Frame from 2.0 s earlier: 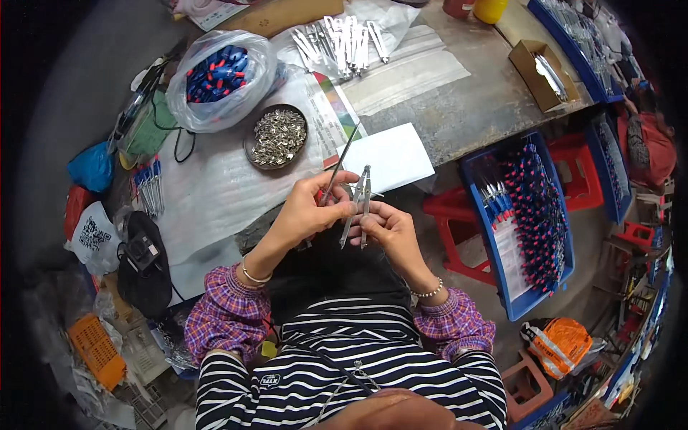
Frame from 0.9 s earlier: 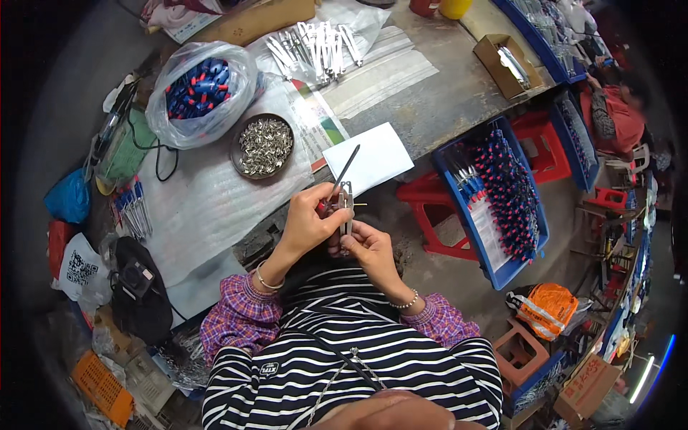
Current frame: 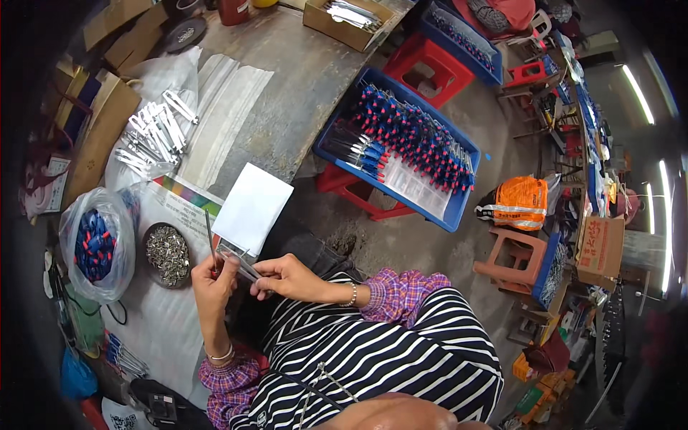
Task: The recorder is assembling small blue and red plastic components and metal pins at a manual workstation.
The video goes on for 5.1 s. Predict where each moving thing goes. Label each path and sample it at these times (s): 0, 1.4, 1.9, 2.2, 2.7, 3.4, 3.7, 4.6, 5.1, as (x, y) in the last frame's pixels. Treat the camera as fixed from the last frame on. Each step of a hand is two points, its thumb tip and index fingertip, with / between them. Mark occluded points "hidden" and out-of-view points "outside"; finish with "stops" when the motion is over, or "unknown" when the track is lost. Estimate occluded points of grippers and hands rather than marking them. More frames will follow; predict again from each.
red-handled screwdriver: (212, 243) (204, 243) (205, 244) (206, 244) (216, 250) (251, 259) (254, 246) (182, 229) (210, 220)
metal compass legs: (244, 268) (238, 262) (241, 263) (242, 263) (250, 269) (275, 280) (276, 270) (279, 230) (278, 236)
left hand: (234, 256)/(235, 266) (230, 261)/(228, 262) (232, 260)/(231, 258) (234, 264)/(231, 259) (241, 269)/(238, 264) (271, 284)/(266, 281) (269, 274)/(264, 265) (209, 229)/(210, 219) (236, 227)/(238, 219)
right hand: (257, 283)/(246, 279) (251, 282)/(241, 279) (253, 283)/(243, 278) (253, 285)/(245, 282) (257, 283)/(247, 280) (277, 289)/(270, 291) (277, 273)/(272, 278) (286, 238)/(280, 241) (287, 244)/(285, 241)

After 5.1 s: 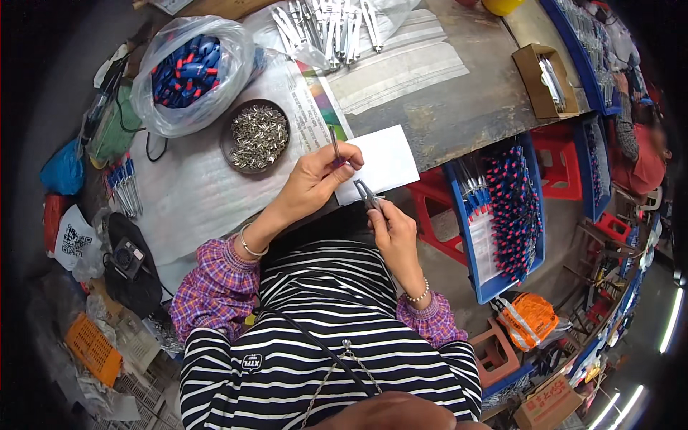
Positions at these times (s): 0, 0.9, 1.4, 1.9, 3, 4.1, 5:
red-handled screwdriver: (333, 142) (340, 182) (332, 154) (324, 160) (314, 165) (168, 90) (179, 133)
metal compass legs: (370, 201) (372, 210) (364, 216) (343, 218) (335, 212) (338, 219) (257, 105)
left hand: (352, 169)/(359, 163) (358, 195)/(362, 193) (341, 190)/(343, 179) (332, 195)/(334, 189) (322, 199)/(332, 188) (173, 110)/(171, 100) (186, 150)/(184, 135)
right hand: (372, 214)/(372, 210) (377, 221)/(376, 209) (365, 226)/(357, 227) (345, 226)/(334, 225) (339, 226)/(332, 222) (337, 226)/(331, 234) (277, 107)/(277, 103)

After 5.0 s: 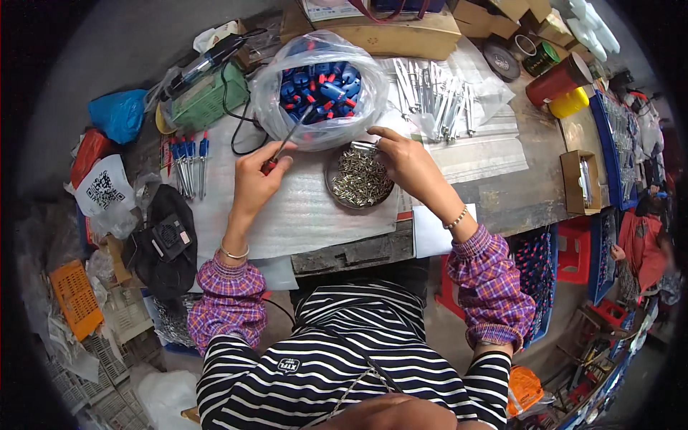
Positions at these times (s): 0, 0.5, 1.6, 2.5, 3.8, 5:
red-handled screwdriver: (286, 141) (268, 110) (276, 58) (306, 71) (303, 51) (389, 178)
metal compass legs: (368, 147) (383, 127) (390, 88) (409, 136) (378, 286) (393, 263)
blue plastic compass head with red tip: hidden hidden hidden hidden (318, 81) (393, 233)
left hand: (288, 159)/(291, 145) (275, 126)/(280, 112) (269, 81)/(276, 67) (307, 88)/(310, 76) (308, 75)/(312, 73) (397, 214)/(392, 212)
right hand: (385, 157)/(385, 152) (389, 136)/(395, 138) (386, 85)/(377, 93) (409, 142)/(402, 149) (378, 295)/(371, 298) (394, 273)/(384, 273)

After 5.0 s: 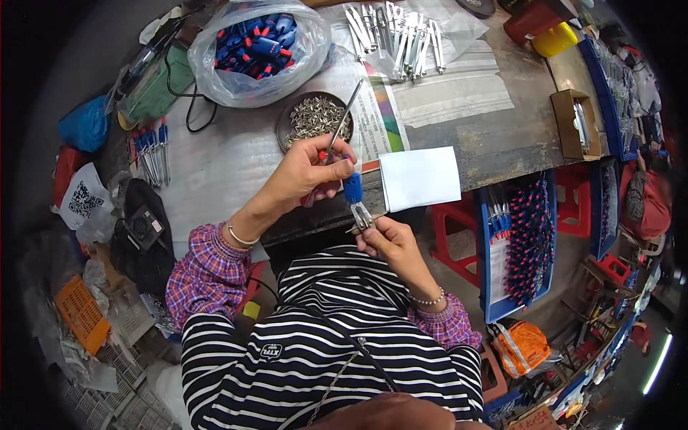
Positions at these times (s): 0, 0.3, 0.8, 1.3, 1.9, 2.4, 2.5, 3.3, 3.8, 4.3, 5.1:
red-handled screwdriver: (340, 126) (347, 143) (355, 158) (357, 196) (354, 208) (355, 215) (352, 212) (348, 209) (347, 210) stops
metal compass legs: (363, 220) (364, 226) (365, 229) (361, 235) (358, 238) stops
blue plastic compass head with red tip: (353, 187) (355, 200) (357, 206) (347, 214) (348, 221) (345, 226) (346, 224) (344, 223) stops
left hand: (353, 164)/(350, 164) (362, 182)/(357, 178) (353, 195)/(356, 187) (335, 225)/(351, 204) (341, 234)/(352, 211) (331, 236)/(348, 215) (334, 234)/(348, 212) (336, 236)/(350, 214) (335, 237)/(348, 212) stops
right hand: (365, 232)/(354, 233) (365, 232)/(355, 233) (364, 232)/(353, 236) (359, 238)/(352, 246) (356, 237)/(349, 247) (355, 243)/(347, 252) stops

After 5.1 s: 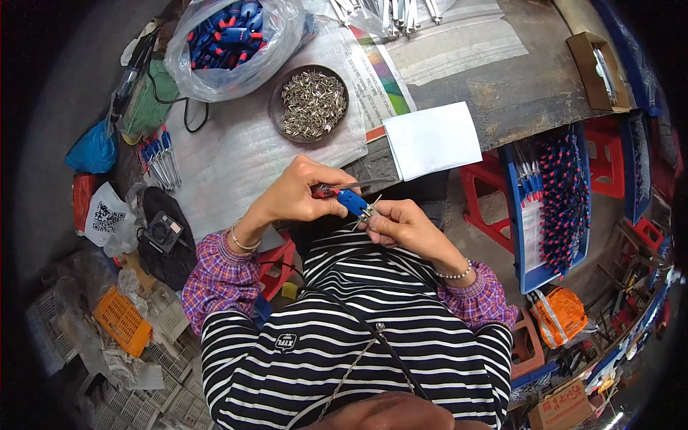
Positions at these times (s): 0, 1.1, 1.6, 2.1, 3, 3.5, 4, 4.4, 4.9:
red-handled screwdriver: (351, 185) (352, 186) (353, 186) (322, 91) (297, 90) (367, 162) (380, 185) (349, 135) (347, 140)
metal compass legs: (369, 216) (368, 216) (370, 217) (379, 210) (383, 203) (381, 201) (377, 201) stops
blue plastic compass head with red tip: (351, 201) (351, 201) (353, 203) (365, 191) (370, 180) (371, 179) (366, 178) (364, 182) (360, 186)
left hand: (343, 216)/(353, 190) (342, 216)/(353, 189) (344, 218)/(357, 191) (319, 117)/(319, 95) (316, 130)/(315, 122) (363, 187)/(356, 176) (359, 185)/(353, 178) (361, 186)/(351, 159) (362, 199)/(360, 174)
right hand: (367, 220)/(361, 230) (368, 220)/(361, 228) (368, 223)/(363, 232) (378, 213)/(376, 225) (380, 204)/(376, 214) (379, 203)/(375, 213) (375, 208)/(373, 215) (378, 211)/(372, 205) (375, 212)/(369, 206)

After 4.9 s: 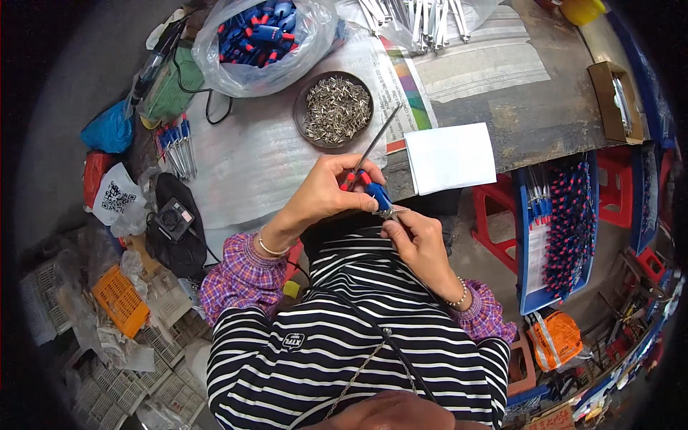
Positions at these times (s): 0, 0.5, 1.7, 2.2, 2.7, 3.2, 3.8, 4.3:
red-handled screwdriver: (370, 149) (377, 154) (317, 96) (307, 101) (341, 130) (337, 133) (359, 150) (379, 171)
left hand: (379, 209)/(379, 184) (382, 205)/(383, 176) (321, 120)/(321, 113) (329, 143)/(330, 136) (359, 170)/(368, 162) (358, 171)/(364, 167) (367, 187)/(368, 179) (372, 192)/(373, 182)
right hand: (389, 222)/(384, 216) (389, 220)/(386, 232) (391, 221)/(382, 221) (391, 218)/(383, 218) (393, 215)/(383, 214) (391, 214)/(382, 217) (390, 215)/(381, 218) (387, 217)/(383, 224)

